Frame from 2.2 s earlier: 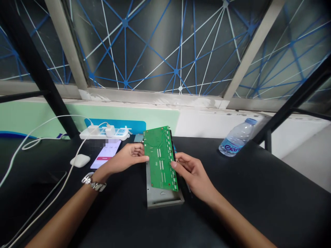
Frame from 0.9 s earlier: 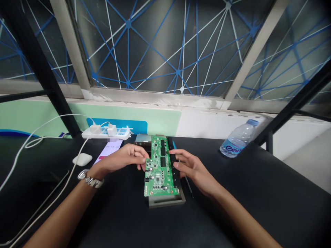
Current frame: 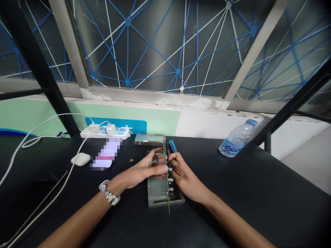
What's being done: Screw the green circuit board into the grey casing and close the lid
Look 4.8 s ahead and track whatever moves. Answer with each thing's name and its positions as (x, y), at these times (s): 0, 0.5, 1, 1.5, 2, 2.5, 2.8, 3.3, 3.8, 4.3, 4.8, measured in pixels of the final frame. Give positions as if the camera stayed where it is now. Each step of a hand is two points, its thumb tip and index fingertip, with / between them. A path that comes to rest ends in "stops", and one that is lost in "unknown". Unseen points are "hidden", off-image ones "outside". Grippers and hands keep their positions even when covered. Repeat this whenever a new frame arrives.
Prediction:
green circuit board: (167, 172) (159, 166) (160, 163) (154, 166) (160, 160) (157, 166) (158, 174) (158, 178) (158, 179) stops
left hand: (168, 167)/(167, 151) (147, 160)/(155, 146) (153, 160)/(157, 148) (163, 159)/(163, 146) (152, 152)/(155, 145) (153, 156)/(150, 153) (154, 164)/(150, 159) (154, 168)/(149, 154) (153, 170)/(151, 161) (154, 171)/(153, 167) (154, 170)/(154, 168)
right hand: (166, 169)/(171, 162) (178, 176)/(179, 159) (175, 194)/(171, 143) (161, 203)/(167, 149) (175, 190)/(171, 145) (170, 169)/(168, 151) (169, 172)/(168, 154) (170, 176)/(167, 156) (171, 177)/(165, 162) (174, 178)/(165, 168) (175, 175)/(174, 164)

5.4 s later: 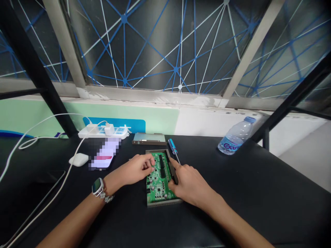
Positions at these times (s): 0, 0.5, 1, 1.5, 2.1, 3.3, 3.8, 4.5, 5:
blue-handled screwdriver: (175, 153) (175, 153) (175, 153) (175, 153) (175, 153) (180, 150) (194, 146) stops
left hand: (154, 169)/(153, 167) (153, 169)/(153, 168) (145, 159)/(145, 160) (131, 160)/(132, 159) (138, 158)/(139, 159) (153, 155)/(154, 153) (153, 152)/(155, 154) (153, 152)/(155, 154) (155, 153)/(156, 156)
right hand: (175, 180)/(169, 161) (175, 180)/(169, 160) (174, 175)/(170, 159) (174, 175)/(171, 159) (170, 173)/(170, 160) (179, 154)/(181, 156) (184, 147)/(184, 149) stops

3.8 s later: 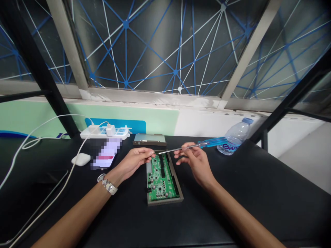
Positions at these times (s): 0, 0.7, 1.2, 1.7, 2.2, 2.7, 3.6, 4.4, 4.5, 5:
blue-handled screwdriver: (193, 146) (194, 147) (195, 145) (180, 116) (155, 126) stops
left hand: (154, 152)/(155, 153) (153, 152)/(155, 154) (156, 153)/(157, 156) (149, 145)/(151, 145) (148, 151)/(154, 148) (148, 152)/(154, 149) (153, 148)/(155, 150) (153, 147)/(156, 145) (155, 146)/(155, 145) (156, 144)/(156, 146)
right hand: (183, 147)/(184, 149) (183, 148)/(183, 149) (183, 147)/(182, 148) (169, 124)/(169, 127) (151, 134)/(152, 137) (150, 135)/(151, 139) (148, 138)/(151, 142) (150, 137)/(149, 138) (150, 137)/(150, 138) (149, 136)/(152, 138)

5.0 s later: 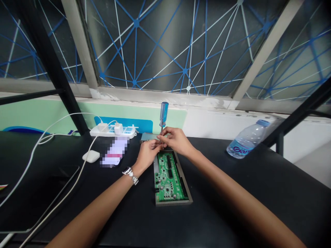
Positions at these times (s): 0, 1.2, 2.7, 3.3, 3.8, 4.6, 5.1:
left hand: (165, 145)/(164, 146) (164, 145)/(165, 149) (164, 144)/(163, 147) (162, 145)/(167, 146) (162, 146)/(167, 146) (162, 145)/(166, 144) (156, 151)/(160, 152)
right hand: (158, 137)/(161, 138) (158, 137)/(155, 133) (157, 135)/(162, 137) (157, 134)/(162, 137) (162, 129)/(165, 129) (161, 130)/(162, 128) (161, 130)/(166, 130)

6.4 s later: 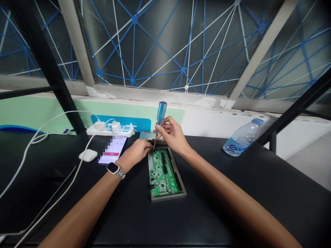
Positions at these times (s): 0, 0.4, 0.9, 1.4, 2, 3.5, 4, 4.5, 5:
blue-handled screwdriver: (158, 126) (157, 127) (162, 125) (180, 137) (191, 144) (193, 144) (194, 143) (189, 135) (171, 125)
left hand: (150, 148)/(154, 150) (149, 149)/(151, 150) (136, 156)/(138, 158) (145, 149)/(144, 151) (155, 148)/(152, 154) (159, 153)/(158, 155) (157, 155)/(157, 157) (158, 154)/(158, 157) (158, 152)/(158, 154)
right hand: (158, 126)/(163, 126) (157, 128)/(161, 127) (163, 125)/(166, 122) (178, 134)/(183, 132) (191, 140)/(195, 143) (195, 139)/(198, 142) (192, 140)/(198, 141) (185, 133)/(189, 132) (166, 127)/(168, 122)

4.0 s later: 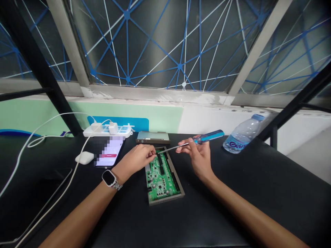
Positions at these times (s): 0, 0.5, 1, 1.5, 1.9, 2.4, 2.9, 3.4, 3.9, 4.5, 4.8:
blue-handled screwdriver: (191, 142) (186, 134) (166, 125) (170, 125) (169, 125) (166, 126) stops
left hand: (154, 155)/(155, 157) (155, 154)/(155, 157) (156, 152)/(156, 154) (155, 149)/(157, 149) (156, 151)/(158, 151) (163, 146)/(162, 144) (168, 143)/(167, 143) (166, 142)/(168, 147) (168, 143)/(166, 142) (167, 142)/(169, 146) (168, 143)/(164, 141)
right hand: (190, 139)/(195, 139) (182, 132)/(186, 131) (162, 127)/(164, 121) (167, 127)/(169, 122) (165, 127)/(168, 123) (162, 127)/(165, 124) (162, 127)/(165, 124) (163, 133)/(160, 134) (163, 135)/(165, 136) (164, 133)/(160, 133) (163, 134)/(164, 135)

